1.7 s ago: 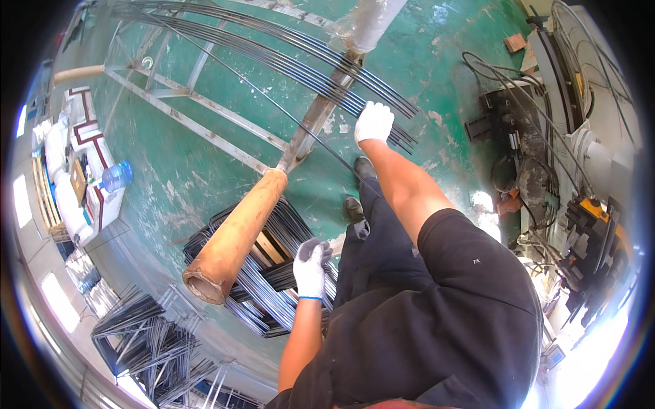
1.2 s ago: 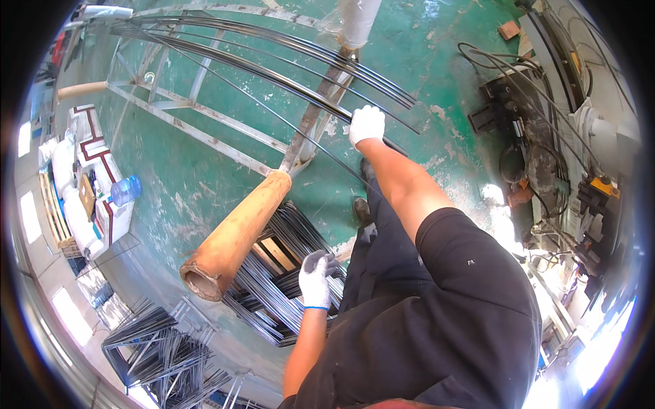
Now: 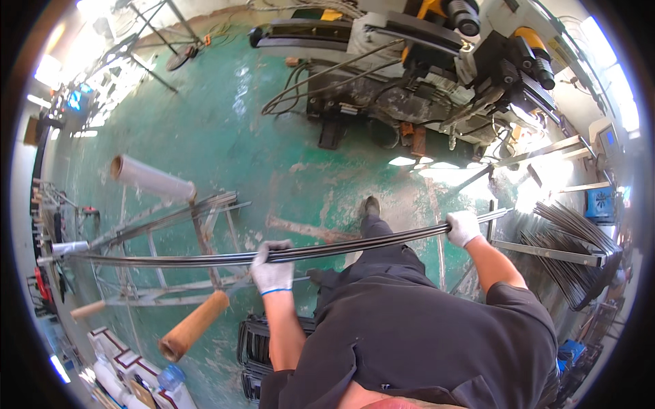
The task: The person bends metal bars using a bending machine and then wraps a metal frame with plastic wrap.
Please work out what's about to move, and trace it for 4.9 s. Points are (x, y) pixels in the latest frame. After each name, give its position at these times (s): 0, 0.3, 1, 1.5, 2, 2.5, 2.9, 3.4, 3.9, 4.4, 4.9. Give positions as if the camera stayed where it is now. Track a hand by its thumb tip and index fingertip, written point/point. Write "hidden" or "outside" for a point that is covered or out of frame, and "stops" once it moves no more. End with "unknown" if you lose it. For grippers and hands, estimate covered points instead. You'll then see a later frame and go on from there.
bundle of dark metal bars: (333, 249) (414, 164) (489, 66) (480, 41) (484, 43) (483, 45) (483, 46) (475, 61) (442, 7) (486, 25) (493, 51)
left hand: (259, 243)/(265, 247) (189, 170)/(200, 167) (275, 15)/(284, 10) (306, 16)/(319, 18) (266, 15)/(279, 14) (290, 11)/(304, 9) (300, 14)/(310, 13) (258, 15)/(270, 15) (266, 13)/(276, 14) (287, 11)/(309, 19) (322, 58)/(336, 62)
right hand: (450, 226)/(452, 225) (501, 172)/(505, 175) (519, 122)/(517, 118) (482, 54)/(475, 59) (492, 62)/(489, 69) (497, 64)/(496, 65) (474, 53)/(468, 57) (497, 73)/(491, 70) (492, 105)/(481, 107) (456, 172)/(449, 177) (452, 150)/(449, 156)

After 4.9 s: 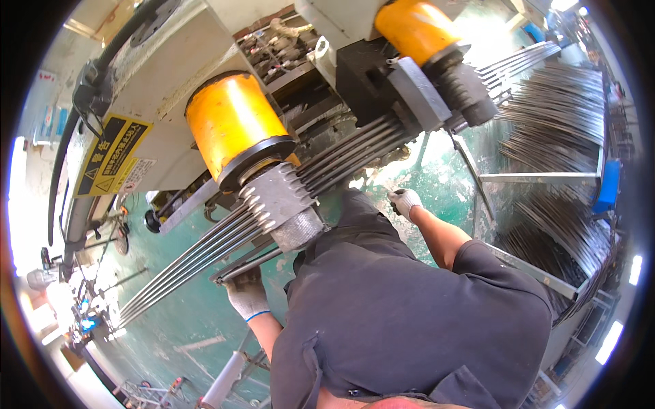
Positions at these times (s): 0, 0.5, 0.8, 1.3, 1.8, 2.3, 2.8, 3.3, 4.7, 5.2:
bundle of dark metal bars: (358, 148) (358, 148) (358, 148) (343, 127) (347, 130) (331, 114) (367, 137) (371, 138) (360, 150) (384, 149)
left hand: (221, 278)/(231, 262) (221, 265)/(238, 260) (186, 274)/(196, 254) (122, 271)/(119, 245) (72, 205)/(74, 167) (55, 143)/(63, 109) (52, 96)/(60, 72) unknown
right hand: (389, 195)/(389, 201) (392, 218)/(392, 216) (381, 170)/(378, 152) (350, 96)/(343, 97) (351, 103)/(341, 107) (331, 98)/(325, 102) (346, 108)/(339, 117) (346, 105)/(336, 110) (344, 123)/(340, 111) (352, 124)/(348, 116)

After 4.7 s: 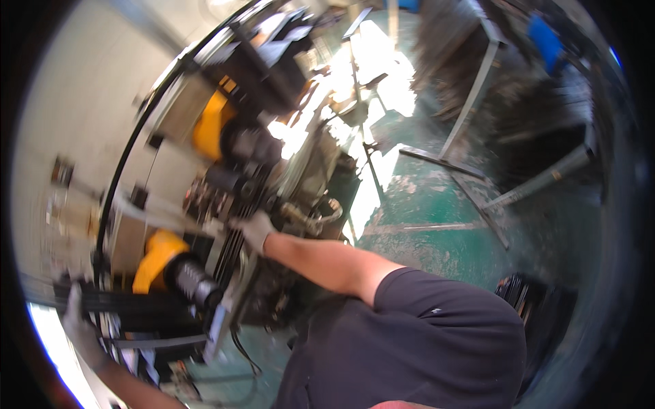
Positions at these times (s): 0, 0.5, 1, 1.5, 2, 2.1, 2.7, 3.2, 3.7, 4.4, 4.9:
bundle of dark metal bars: (235, 237) (240, 229) (244, 230) (355, 200) (517, 79) (520, 69) (519, 57) hidden hidden hidden hidden
left hand: (71, 288)/(69, 273) (56, 289)/(59, 280) (65, 311)/(62, 296) (168, 394)/(151, 377) (393, 230)/(396, 224) (415, 207)/(418, 201) (457, 164)/(452, 167) (458, 256)/(454, 255) (462, 376)/(458, 376) outside outside
right hand: (233, 225)/(230, 219) (234, 223)/(232, 220) (232, 226)/(232, 225) (339, 206)/(339, 202) (503, 79)/(501, 84) (508, 68)/(509, 72) (508, 40)/(510, 42) (456, 155)/(453, 151) (398, 305)/(389, 302) outside outside/(363, 404)

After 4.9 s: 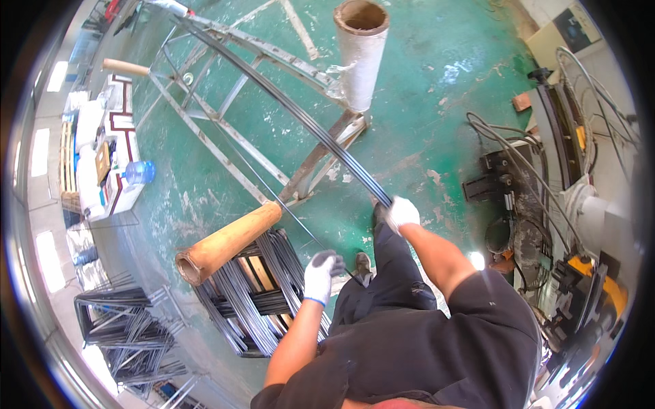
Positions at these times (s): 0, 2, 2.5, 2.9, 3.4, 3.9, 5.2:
bundle of dark metal bars: (302, 118) (576, 370) (589, 348) (586, 341) (590, 341) (594, 328) (583, 342)
left hand: (332, 258)/(333, 254) (616, 221)/(616, 223) (607, 193)/(606, 201) (592, 123)/(596, 138) (601, 190)/(602, 196) (598, 172)/(599, 179) (575, 183)/(571, 190)
right hand: (385, 207)/(393, 207) (551, 363)/(552, 361) (580, 327)/(577, 323) (577, 333)/(574, 329) (578, 331)/(576, 327) (565, 319)/(566, 318) (571, 345)/(567, 334)

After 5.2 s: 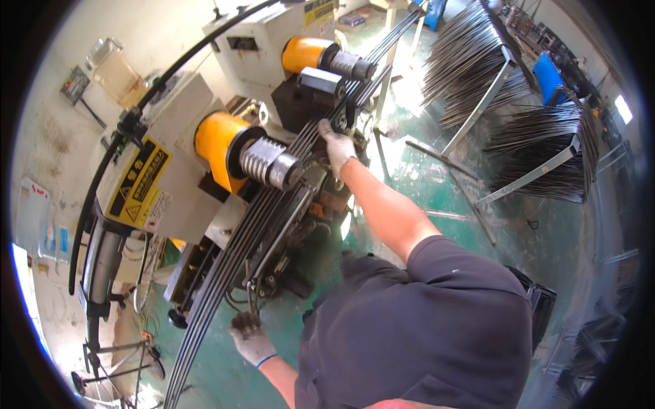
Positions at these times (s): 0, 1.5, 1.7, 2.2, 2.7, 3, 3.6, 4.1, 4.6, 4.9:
bundle of dark metal bars: (307, 138) (311, 126) (311, 126) (311, 126) (294, 131) stops
left hand: (230, 328)/(236, 317) (291, 280)/(296, 279) (299, 272)/(303, 270) (242, 295)/(249, 291) (172, 234)/(182, 218) (192, 134)/(201, 132) (188, 85)/(192, 89) (173, 59)/(173, 65) (145, 49)/(145, 53) (144, 48)/(138, 50)
right hand: (326, 122)/(322, 134) (407, 214)/(417, 224) (403, 211)/(410, 216) (330, 148)/(322, 151) (281, 124)/(279, 127) (278, 127)/(276, 129) (280, 129)/(279, 134) stops

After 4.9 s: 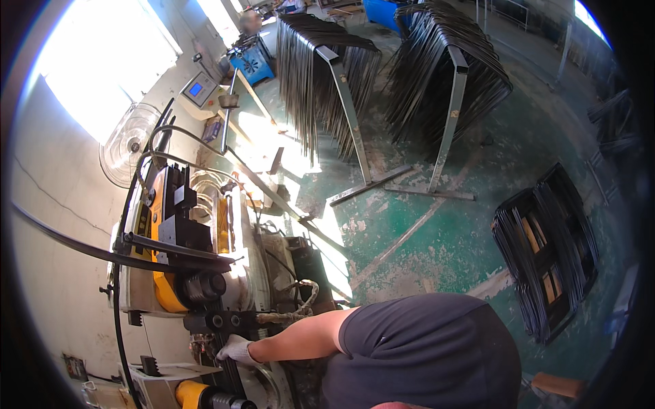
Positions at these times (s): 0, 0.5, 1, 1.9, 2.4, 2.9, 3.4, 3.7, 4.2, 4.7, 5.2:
bundle of dark metal bars: (227, 353) (227, 354) (228, 355) (234, 351) (231, 353) (244, 340) (329, 256) (340, 251) (342, 87) (349, 50) (330, 39)
right hand: (220, 358)/(222, 357) (219, 357)/(222, 356) (221, 359)/(221, 358) (232, 354)/(231, 354) (235, 355)/(236, 357) (248, 352)/(247, 351) (322, 276)/(319, 275) (336, 260)/(335, 258) (329, 74)/(334, 79) (346, 53)/(345, 52) (321, 39)/(316, 35)

